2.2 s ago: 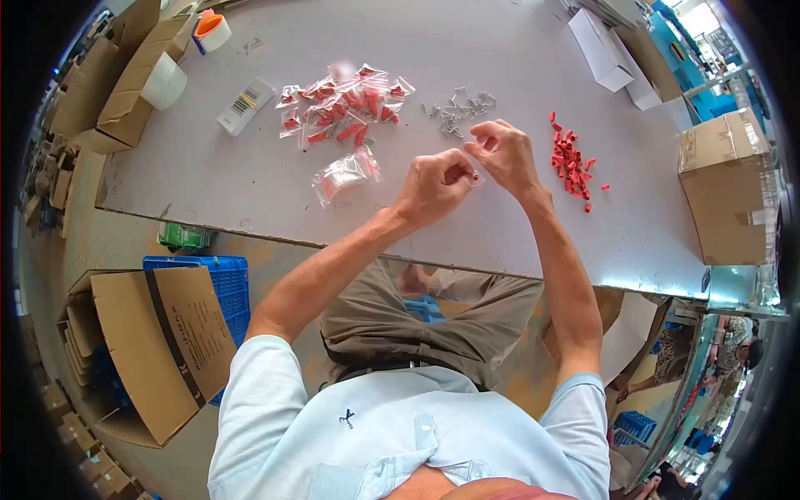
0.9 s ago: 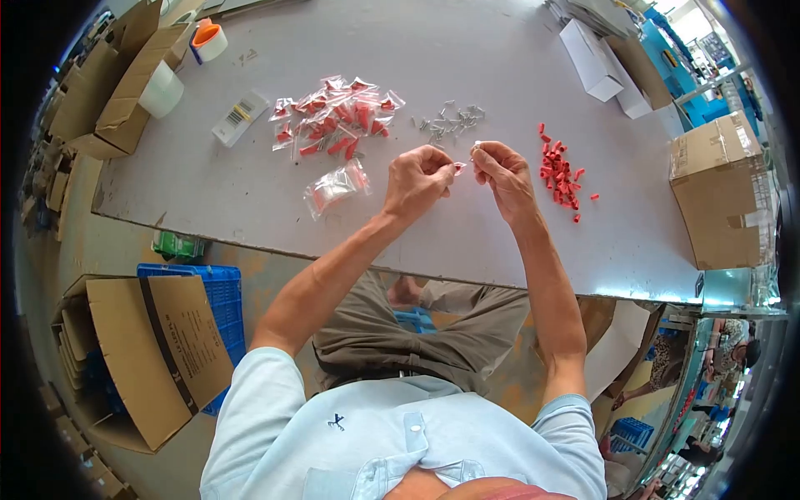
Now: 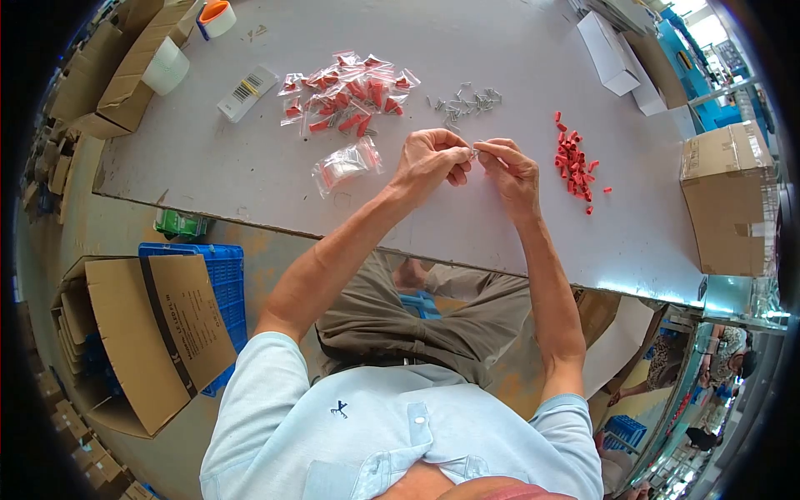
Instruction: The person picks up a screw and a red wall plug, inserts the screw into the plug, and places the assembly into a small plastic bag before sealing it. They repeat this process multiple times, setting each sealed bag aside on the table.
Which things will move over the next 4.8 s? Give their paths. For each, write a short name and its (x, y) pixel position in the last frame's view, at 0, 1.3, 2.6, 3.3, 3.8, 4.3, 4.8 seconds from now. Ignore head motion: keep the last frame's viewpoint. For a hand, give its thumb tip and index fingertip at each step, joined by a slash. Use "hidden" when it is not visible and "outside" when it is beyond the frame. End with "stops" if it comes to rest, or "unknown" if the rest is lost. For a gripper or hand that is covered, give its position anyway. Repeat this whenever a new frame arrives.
small clear zip bag: (471, 154) (482, 161) (481, 171) (482, 183) (492, 200) stops
left hand: (470, 149)/(470, 151) (475, 156)/(478, 148) (479, 166)/(473, 163) (477, 160)/(472, 165) (486, 185)/(489, 178) (491, 192)/(492, 188) (492, 194)/(493, 191)
right hand: (481, 156)/(477, 145) (483, 160)/(486, 157) (494, 178)/(493, 175) (508, 187)/(508, 190) (514, 201)/(515, 199) (510, 202)/(511, 201) (508, 198)/(507, 197)

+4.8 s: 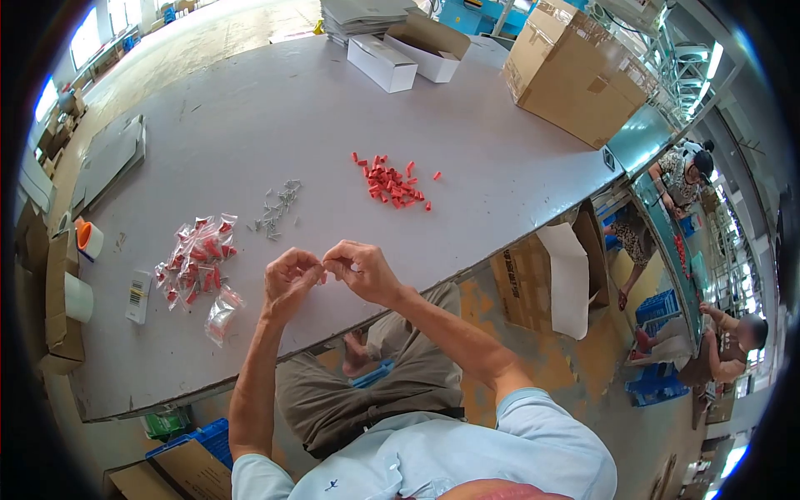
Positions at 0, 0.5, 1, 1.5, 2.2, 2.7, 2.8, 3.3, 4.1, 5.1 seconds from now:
small clear zip bag: (324, 271) (327, 269) (327, 271) (328, 278) (173, 261) hidden hidden hidden hidden hidden
small clear zip bag: hidden hidden hidden hidden hidden hidden hidden (250, 295) (322, 268) (332, 257)
stack of empty zip bags: (224, 315) (224, 315) (224, 315) (224, 315) (224, 315) (231, 305) (234, 304) (237, 304) (227, 317) (227, 317)
left hand: (319, 267)/(318, 265) (319, 266)/(316, 264) (315, 269)/(316, 266) (321, 269)/(319, 265) (176, 263)/(167, 255) (233, 322)/(228, 312) (235, 323)/(229, 313) (237, 323)/(232, 313) (304, 266)/(307, 267) (326, 254)/(325, 254)
right hand: (327, 263)/(327, 262) (336, 263)/(335, 261) (343, 266)/(340, 265) (330, 269)/(329, 267) (308, 277)/(305, 274) (240, 293)/(245, 287) (240, 293)/(246, 291) (250, 278)/(253, 281) (334, 253)/(331, 255) (345, 252)/(346, 251)

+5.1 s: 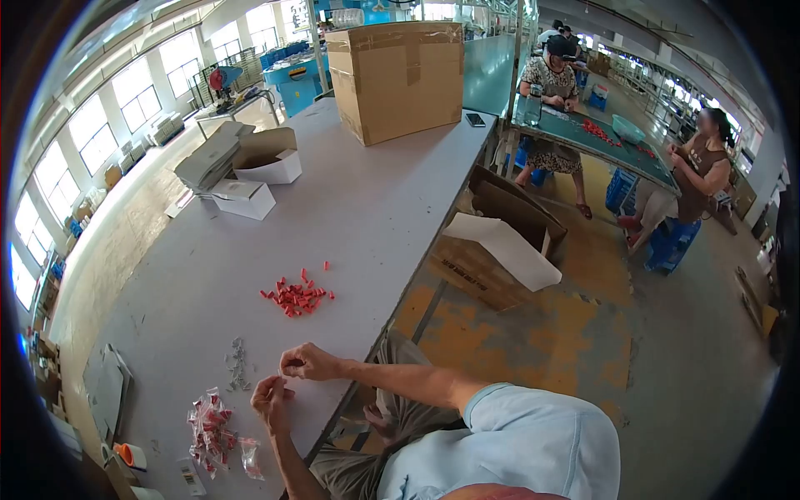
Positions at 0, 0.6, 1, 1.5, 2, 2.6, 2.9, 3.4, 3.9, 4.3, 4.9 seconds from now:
small clear zip bag: (282, 379) (275, 385) (281, 379) (281, 375) (276, 378) (281, 378) (280, 382) (288, 390) (281, 389) (278, 389) (260, 389)
left hand: (279, 379)/(279, 379) (278, 381)/(276, 387) (280, 380)/(280, 383) (280, 381)/(279, 384) (272, 382)/(272, 383) (278, 379)/(277, 377) (274, 386)/(273, 384) (283, 392)/(279, 390) (276, 390)/(274, 390) (271, 391)/(268, 391) (256, 392)/(253, 391)
right hand: (286, 371)/(287, 370) (280, 385)/(284, 378) (283, 374)/(284, 372) (285, 374)/(285, 369) (284, 377)/(288, 373) (287, 381)/(288, 377) (283, 359)/(280, 356) (245, 388)/(241, 381) (250, 377)/(250, 374) (251, 376)/(251, 373) (262, 388)/(263, 385)

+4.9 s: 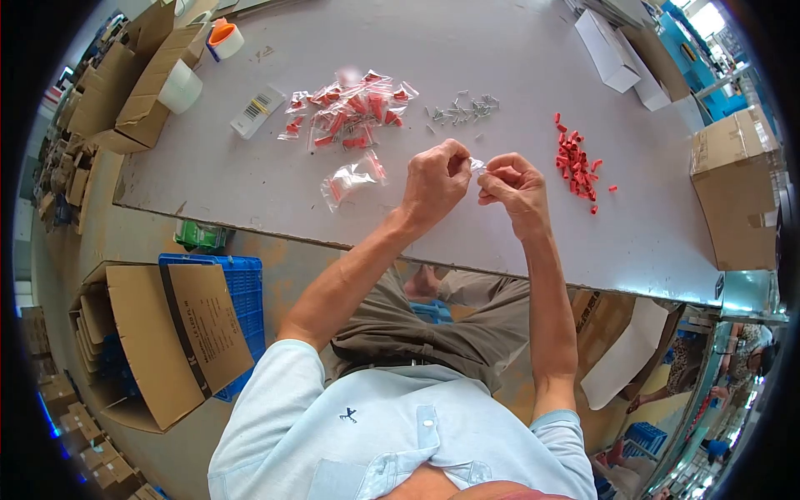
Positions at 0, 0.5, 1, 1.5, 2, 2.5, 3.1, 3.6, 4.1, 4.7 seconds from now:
small clear zip bag: (476, 167) (483, 168) (468, 157) (467, 151) (477, 165) (492, 178) (530, 181) (537, 193) (531, 192) (531, 184)
red wall plug: (594, 209) (594, 209) (594, 209) (594, 209) (594, 209) (594, 209) (584, 240) hidden hidden hidden
left hand: (465, 161)/(464, 156) (474, 168)/(473, 163) (463, 156)/(463, 157) (459, 151)/(458, 152) (474, 163)/(474, 162) (485, 169)/(485, 168) (522, 178)/(523, 176) (531, 189)/(532, 185) (528, 186)/(528, 185) (525, 177)/(525, 176)
right hand: (484, 172)/(486, 172) (483, 173)/(489, 164) (494, 143)/(492, 133) (488, 148)/(489, 144) (484, 160)/(483, 158) (558, 201)/(563, 197) (586, 214)/(587, 211) (542, 193)/(542, 184) (575, 195)/(578, 194) (608, 183)/(606, 184)

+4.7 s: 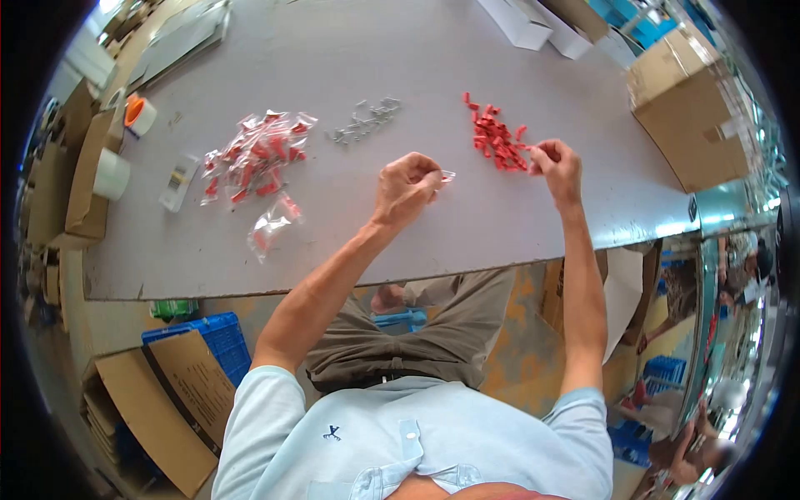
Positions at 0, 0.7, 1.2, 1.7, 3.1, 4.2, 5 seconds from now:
small clear zip bag: (445, 177) (453, 183) (450, 193) (457, 196) (454, 201) hidden hidden
stack of empty zip bags: (275, 225) (275, 225) (275, 225) (275, 225) (275, 225) (293, 212) (283, 219)
left hand: (436, 173)/(437, 172) (447, 182)/(449, 178) (440, 180)/(441, 184) (448, 179)/(447, 173) (442, 196)/(443, 191) (285, 243)/(282, 231) (291, 235)/(286, 222)
right hand: (534, 149)/(532, 150) (456, 179)/(460, 181) (460, 188)/(462, 183) (463, 192)/(463, 190) (462, 195)/(461, 195) (296, 204)/(309, 203) (362, 189)/(362, 189)

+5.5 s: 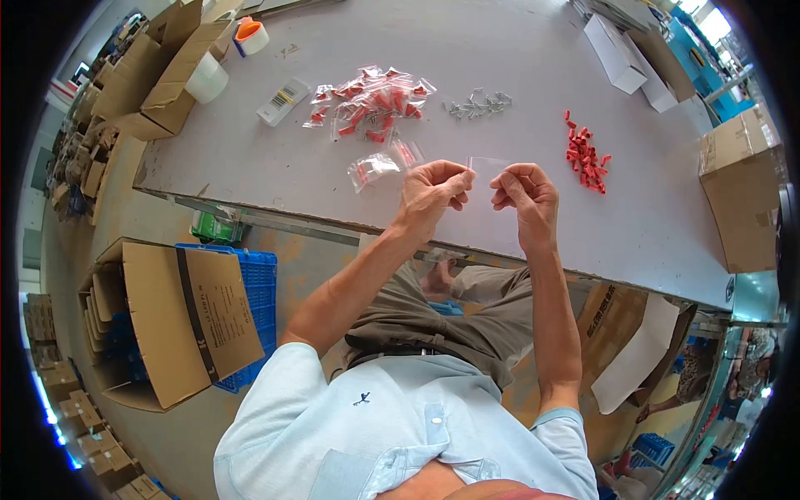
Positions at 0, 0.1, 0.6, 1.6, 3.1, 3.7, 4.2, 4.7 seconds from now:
small clear zip bag: (488, 169) (489, 172) (492, 177) (490, 172) (487, 146) (474, 135) (471, 135) (475, 141)
small metal screw: hidden hidden hidden hidden hidden (486, 105) (478, 149) (482, 147)
left hand: (470, 174)/(470, 177) (472, 175)/(470, 178) (489, 185)/(481, 188) (482, 175)/(483, 174) (476, 150)/(477, 148) (467, 139)/(466, 138) (469, 140)/(466, 139) (473, 150)/(472, 144)
right hand: (505, 174)/(503, 172) (508, 176)/(507, 174) (492, 180)/(491, 181) (494, 184)/(495, 185) (485, 116)/(487, 114) (487, 109)/(487, 113) (481, 149)/(479, 156) (488, 147)/(482, 150)

